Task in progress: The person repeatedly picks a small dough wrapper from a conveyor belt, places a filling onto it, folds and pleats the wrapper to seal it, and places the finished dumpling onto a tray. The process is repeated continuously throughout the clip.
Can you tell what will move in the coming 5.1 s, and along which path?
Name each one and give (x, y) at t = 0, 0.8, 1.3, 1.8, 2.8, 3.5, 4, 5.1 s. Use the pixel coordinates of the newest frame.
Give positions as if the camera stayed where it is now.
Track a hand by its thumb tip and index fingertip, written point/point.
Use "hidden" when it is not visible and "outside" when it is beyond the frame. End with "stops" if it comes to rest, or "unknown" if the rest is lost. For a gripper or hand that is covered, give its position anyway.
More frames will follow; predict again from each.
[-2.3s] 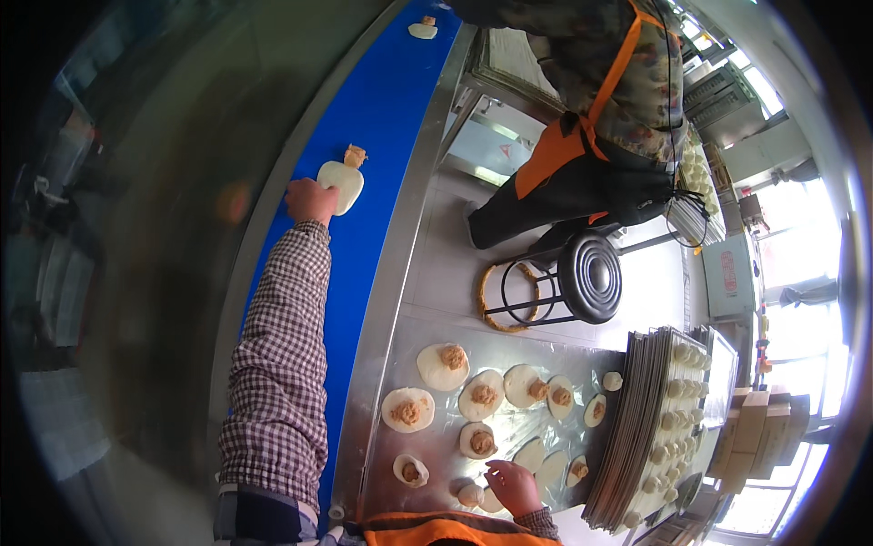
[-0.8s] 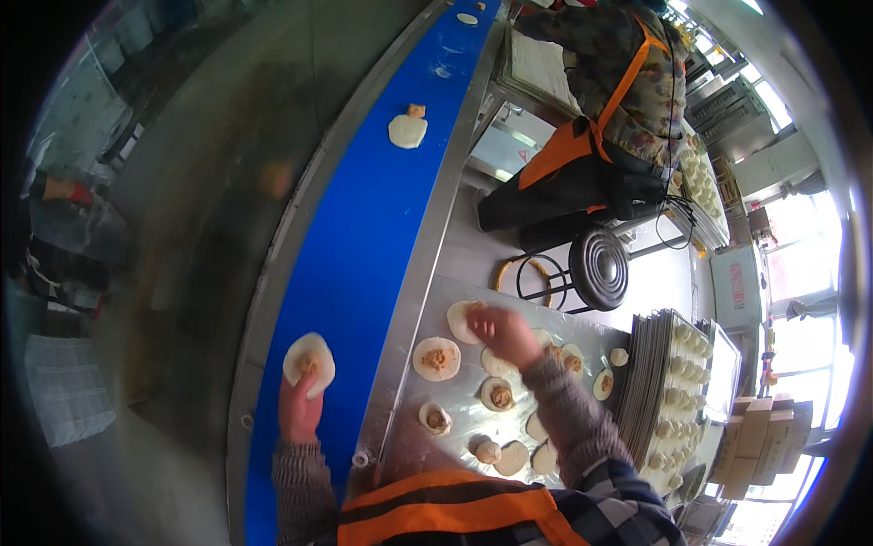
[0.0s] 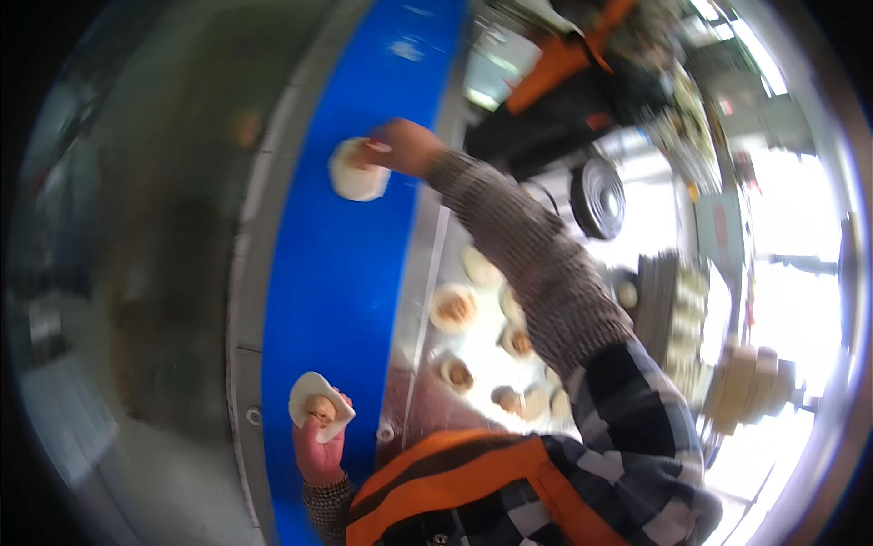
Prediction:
dough wrapper with filling: (321, 407) (359, 429) (443, 422) (550, 321) (538, 372) (501, 380) (497, 364) (519, 379)
dough wrapper with filling: (359, 168) (430, 267) (491, 354) (591, 264) (606, 276) stops
left hand: (311, 417)/(310, 385) (348, 426)/(355, 410) (448, 432)/(443, 412) (561, 323)/(555, 310) (552, 376)/(544, 353) (515, 375)/(514, 356) (508, 366)/(504, 349) (521, 379)/(519, 362)
right hand: (359, 158)/(370, 140) (282, 344)/(276, 325) (478, 330)/(467, 320) (597, 267)/(596, 263) (561, 366)/(562, 353) (529, 374)/(528, 363) (525, 368)/(523, 359) (535, 381)/(537, 370)

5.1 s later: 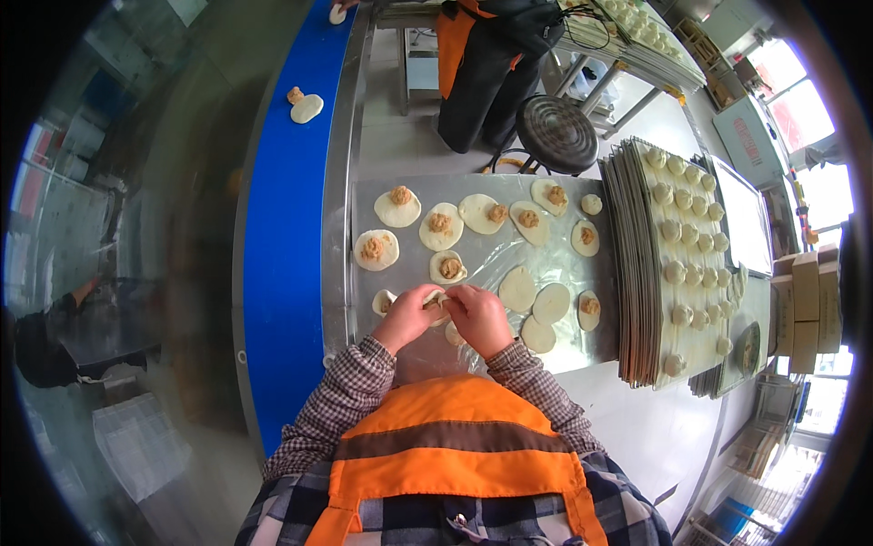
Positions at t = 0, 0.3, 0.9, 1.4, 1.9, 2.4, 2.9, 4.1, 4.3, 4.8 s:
dough wrapper with filling: (436, 306) (438, 303) (405, 273) (529, 288) (574, 309) (596, 339) (598, 342) (590, 308) (593, 308) (594, 338)
dough wrapper with filling: (306, 106) (306, 106) (306, 106) (287, 292) (286, 371) (326, 406) (498, 260) stops
dough wrapper with filling: hidden hidden hidden (321, 50) (321, 50) (321, 50) (321, 50) (290, 332) (292, 363) (384, 366)
left hand: (442, 307)/(443, 293) (437, 298)/(438, 285) (343, 254)/(337, 239) (284, 287)/(279, 278) (275, 375)/(269, 365) (315, 412)/(302, 398) (492, 255)/(484, 236) (281, 341)/(277, 327) (282, 374)/(275, 358) (372, 385)/(362, 358)
right hand: (447, 304)/(449, 293) (447, 297)/(448, 292) (421, 271)/(417, 265) (542, 289)/(540, 285) (586, 318)/(586, 313) (603, 343)/(603, 342) (604, 345)/(606, 338) (602, 321)/(603, 310) (604, 321)/(604, 309) (602, 345)/(600, 339)

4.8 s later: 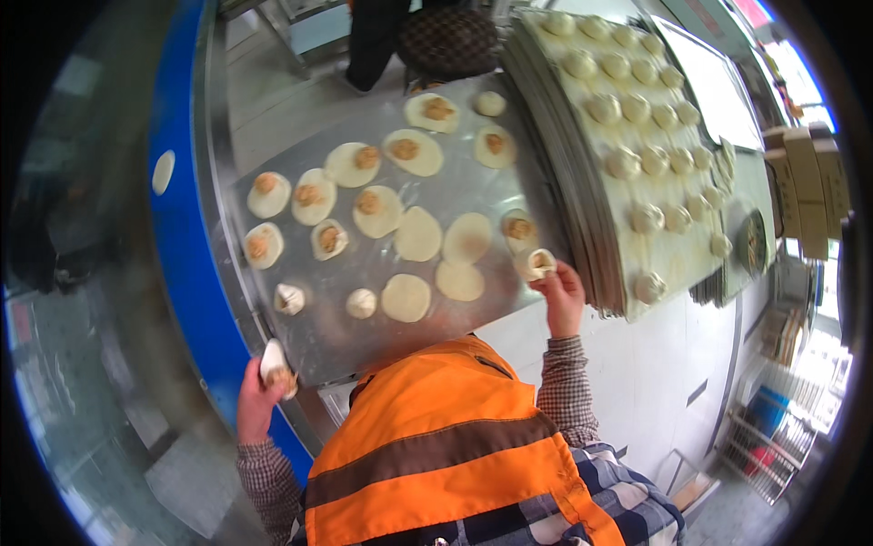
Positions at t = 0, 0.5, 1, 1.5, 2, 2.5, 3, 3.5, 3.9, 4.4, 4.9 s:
dough wrapper with filling: (537, 263) (549, 299) (467, 280) (415, 295) (526, 320) (519, 310) (429, 325) (392, 343) (384, 357) (376, 365) (376, 360)
dough wrapper with filling: (277, 369) (461, 189) stops
plain round dough wrapper: (164, 172) (164, 172) (196, 292) (223, 358) (406, 309) (492, 267) stops
left hand: (288, 383)/(277, 357) (452, 182)/(438, 168) (196, 302)/(183, 310) (217, 358)/(212, 359) (382, 307)/(373, 291) (481, 289)/(511, 284) (408, 293)/(433, 297) (382, 314)/(403, 310) (367, 329)/(393, 323) (371, 333)/(386, 328) (363, 310)/(390, 329)
right hand: (549, 272)/(547, 263) (558, 305)/(556, 293) (487, 286)/(484, 272) (432, 300)/(431, 286) (538, 325)/(537, 311) (529, 314)/(527, 301) (449, 322)/(451, 310) (412, 335)/(411, 319) (407, 348)/(403, 334) (402, 357)/(402, 350) (399, 368)/(393, 353)

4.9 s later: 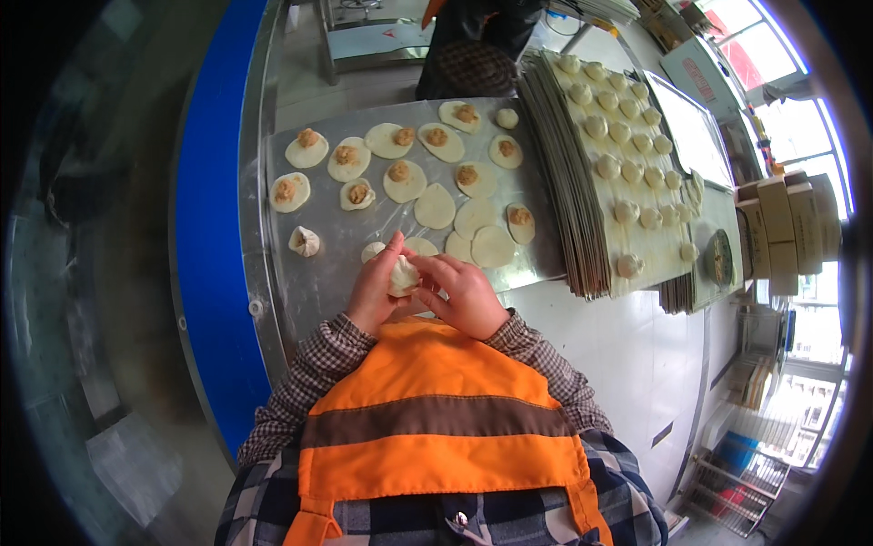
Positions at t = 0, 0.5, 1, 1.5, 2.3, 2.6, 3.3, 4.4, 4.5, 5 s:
dough wrapper with filling: (404, 274) (463, 267) (662, 270) (651, 258) stops
plain round dough wrapper: hidden hidden hidden (183, 65) (183, 65) (183, 65) (242, 135) hidden hidden (481, 247)
lump of meat filling: hidden hidden hidden hidden (197, 24) (197, 24) (197, 24) (185, 191) (203, 206) (304, 312)
left hand: (393, 237)/(413, 261) (456, 227)/(478, 247) (509, 249)/(516, 259) (321, 260)/(334, 264) (216, 160)/(222, 164) (227, 113)/(219, 119) (252, 155)/(258, 143) (209, 196)/(198, 194) (224, 212)/(223, 211) (266, 241)/(271, 240)
right hand: (421, 289)/(419, 271) (478, 288)/(495, 249) (653, 274)/(664, 260) (651, 249)/(659, 237) (404, 237)/(407, 229) (413, 264)/(416, 256) (351, 241)/(360, 220) (435, 216)/(437, 208) (309, 210)/(305, 188) (275, 253)/(276, 257)

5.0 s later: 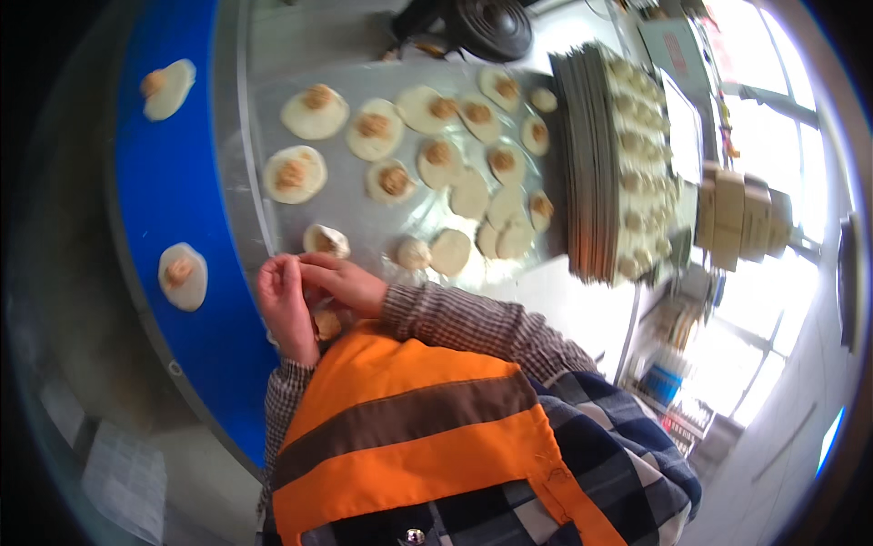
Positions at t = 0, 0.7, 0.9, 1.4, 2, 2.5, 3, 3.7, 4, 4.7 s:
dough wrapper with filling: (183, 276) (243, 386) (261, 410) (300, 455) (322, 490) (338, 282) (330, 283) stops
dough wrapper with filling: (168, 89) (168, 89) (201, 266) (242, 355) (291, 415) (378, 232) stops
dough wrapper with filling: hidden hidden hidden hidden hidden hidden (166, 134) (201, 267) (225, 330) (297, 354)
left hand: (287, 253)/(288, 246) (241, 384)/(220, 381) (265, 415)/(243, 412) (308, 456)/(295, 457) (319, 483)/(301, 486) (342, 279)/(326, 253) (181, 187)/(156, 189) (204, 256)/(182, 249) (231, 325)/(205, 322) (292, 367)/(279, 349)
right hand: (305, 269)/(294, 264) (291, 230)/(279, 215) (197, 256)/(171, 255) (246, 356)/(228, 335) (306, 416)/(276, 391) (381, 234)/(379, 201) (392, 230)/(391, 195) (397, 229)/(392, 208) (389, 230)/(384, 208) (374, 274)/(361, 257)

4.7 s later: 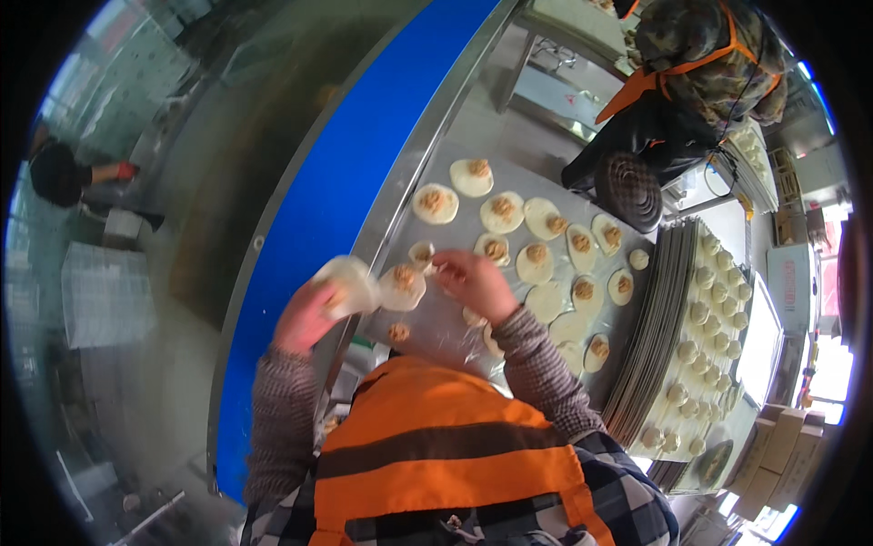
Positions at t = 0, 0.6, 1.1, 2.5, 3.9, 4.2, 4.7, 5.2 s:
dough wrapper with filling: (346, 287) (423, 286) (418, 288) (418, 277) (414, 245) (410, 261) (405, 267) (416, 315)
left hand: (332, 300)/(336, 285) (427, 282)/(430, 260) (427, 278)/(435, 263) (431, 274)/(440, 258) (392, 217)/(422, 241) (397, 223)/(425, 250) (389, 243)/(412, 257) (407, 290)/(422, 294)
right hand: (438, 279)/(438, 264) (445, 270)/(451, 266) (440, 275)/(441, 263) (447, 278)/(449, 271) (431, 253)/(436, 245) (426, 267)/(426, 256) (421, 273)/(421, 256) (433, 314)/(424, 299)

